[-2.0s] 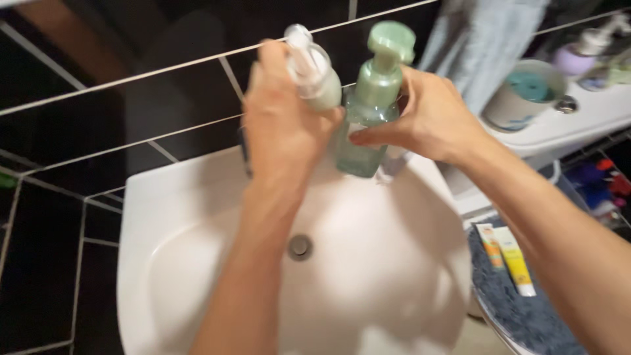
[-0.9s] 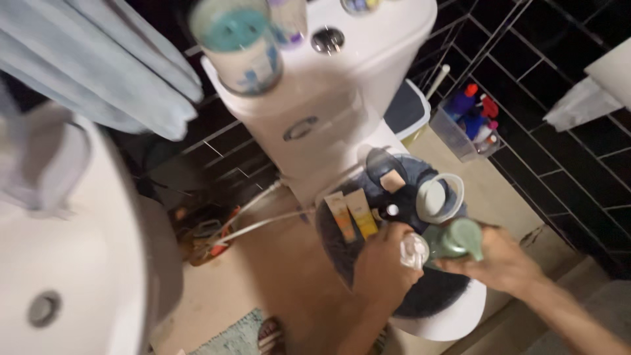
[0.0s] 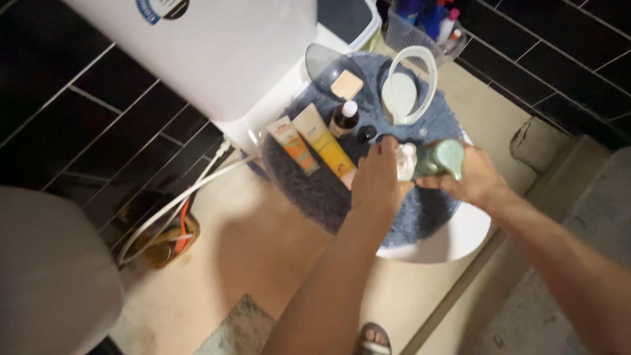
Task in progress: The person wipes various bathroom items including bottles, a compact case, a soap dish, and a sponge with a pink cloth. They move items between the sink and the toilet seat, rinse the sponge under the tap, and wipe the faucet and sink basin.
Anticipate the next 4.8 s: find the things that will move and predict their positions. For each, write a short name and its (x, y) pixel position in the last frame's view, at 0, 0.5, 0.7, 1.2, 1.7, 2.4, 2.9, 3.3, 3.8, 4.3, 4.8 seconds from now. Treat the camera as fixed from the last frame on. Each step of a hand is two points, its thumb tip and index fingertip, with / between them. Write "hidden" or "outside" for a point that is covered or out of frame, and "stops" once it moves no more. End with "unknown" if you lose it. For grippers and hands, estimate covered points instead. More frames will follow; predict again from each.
cream pump bottle with white top: (403, 163) (389, 156) (390, 157) (403, 178) stops
green pump bottle: (437, 161) (431, 158) (430, 160) (445, 180) stops
left hand: (408, 184)/(392, 146) (405, 183)/(389, 139) (402, 186)/(386, 140) (410, 207)/(368, 151) outside outside outside outside outside outside outside
right hand: (419, 186)/(429, 152) (413, 183)/(433, 156) (423, 186)/(446, 155) (431, 205)/(435, 183) outside outside outside outside outside outside outside

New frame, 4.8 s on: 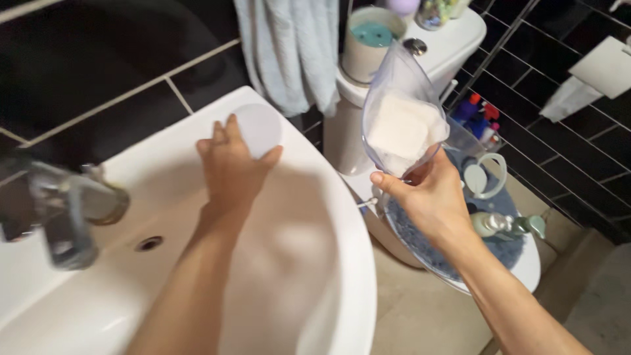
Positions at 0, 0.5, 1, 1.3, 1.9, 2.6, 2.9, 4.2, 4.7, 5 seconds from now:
clear leaf-shaped soap dish with white soap: (404, 120) (509, 133) (452, 188) (445, 185) (443, 185) (437, 180) stops
white teardrop-shaped soap dish base: (256, 130) (256, 130) (256, 130) (256, 130) (256, 130) (256, 130) (256, 130) (256, 130) (273, 129) (275, 131)
left hand: (277, 154)/(230, 117) (406, 113)/(398, 67) (442, 180)/(434, 179) (436, 187)/(428, 188) (445, 192)/(435, 196) (475, 178)/(446, 159) (353, 138)/(330, 113) (296, 150)/(255, 121) (292, 150)/(247, 121) (293, 156)/(251, 126)
right hand: (373, 177)/(402, 151) (494, 177)/(521, 157) (455, 215)/(466, 204) (448, 208)/(460, 199) (449, 209)/(465, 194) (491, 173)/(488, 181) (387, 127)/(383, 137) (290, 128)/(296, 124) (279, 129)/(302, 127) (281, 131)/(299, 140)

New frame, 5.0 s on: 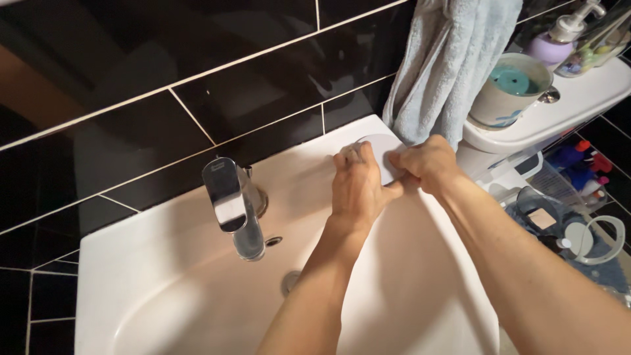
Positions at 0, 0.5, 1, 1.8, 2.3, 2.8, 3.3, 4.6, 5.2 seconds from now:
white teardrop-shaped soap dish base: (384, 156) (379, 155) (372, 141) (470, 213) outside outside (625, 316) hidden hidden
left hand: (401, 185)/(367, 150) (393, 177)/(362, 144) (379, 155)/(357, 141) (451, 226)/(437, 209) outside/(601, 276) outside outside unknown
right hand: (389, 157)/(403, 168) (389, 148)/(400, 159) (403, 129)/(399, 149) (500, 200)/(489, 181) outside outside outside/(630, 307) outside (62, 309)/(37, 224)

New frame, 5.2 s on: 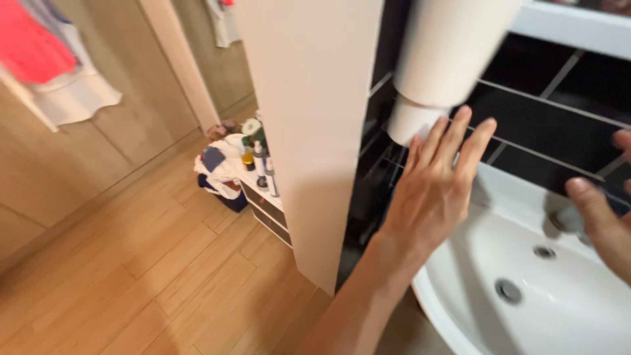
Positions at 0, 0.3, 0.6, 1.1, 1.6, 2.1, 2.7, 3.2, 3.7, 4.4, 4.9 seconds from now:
pink cloth: hidden hidden hidden hidden hidden hidden (433, 172) (424, 152) (483, 197) (544, 191) (484, 184)
left hand: (455, 162)/(485, 118) (431, 161)/(448, 120) (432, 163)/(454, 129) (455, 175)/(467, 147) (444, 175)/(452, 153) (418, 187)/(426, 192) (429, 176)/(425, 171) (415, 161)/(418, 143) (479, 184)/(476, 175) (587, 160)/(587, 154) (565, 153)/(565, 148)
right hand: (576, 190)/(608, 159) (508, 161)/(542, 114) (490, 162)/(526, 119) (465, 188)/(497, 154) (454, 194)/(475, 164) (423, 191)/(439, 165) (437, 200)/(453, 178) (447, 201)/(463, 185) (501, 190)/(498, 181) (548, 203)/(554, 190) (502, 201)/(489, 199)

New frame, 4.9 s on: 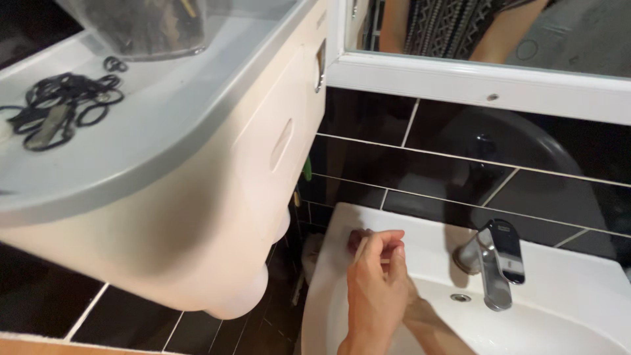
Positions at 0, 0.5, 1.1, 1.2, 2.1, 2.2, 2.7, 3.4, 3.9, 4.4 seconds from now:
pink cloth: (361, 241) (448, 275) (485, 250) (489, 246) outside (585, 348) (500, 212) (575, 197) (355, 159) (383, 199)
left hand: (399, 249)/(400, 238) (448, 247)/(449, 236) (476, 252)/(478, 242) (478, 253)/(478, 242) (496, 274)/(510, 261) (497, 276)/(506, 263) (498, 267)/(499, 258) (513, 266)/(510, 257) (508, 275)/(494, 266) (502, 272)/(491, 255)
right hand: (380, 258)/(370, 255) (459, 301)/(437, 278) (483, 268)/(475, 243) (491, 260)/(483, 245) (613, 349)/(602, 313) (595, 336)/(582, 301) (506, 248)/(483, 230) (600, 226)/(551, 210) (377, 179)/(351, 175) (405, 210)/(390, 211)

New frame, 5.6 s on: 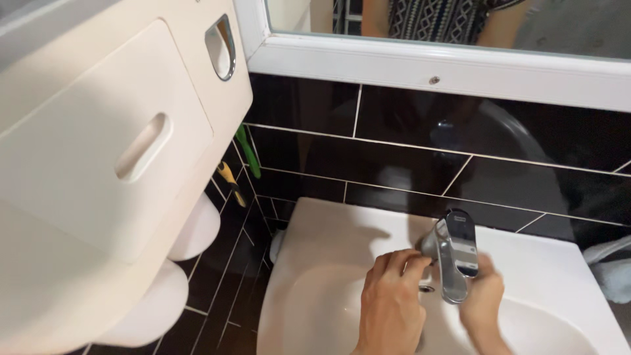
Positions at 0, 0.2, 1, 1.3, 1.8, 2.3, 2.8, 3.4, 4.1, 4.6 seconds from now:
left hand: (406, 292)/(424, 261) (392, 300)/(409, 268) (344, 316)/(370, 289) outside/(460, 346) outside outside outside outside outside outside
right hand: (450, 268)/(457, 258) (438, 274)/(449, 274) (367, 339)/(361, 330) outside outside outside outside outside outside outside

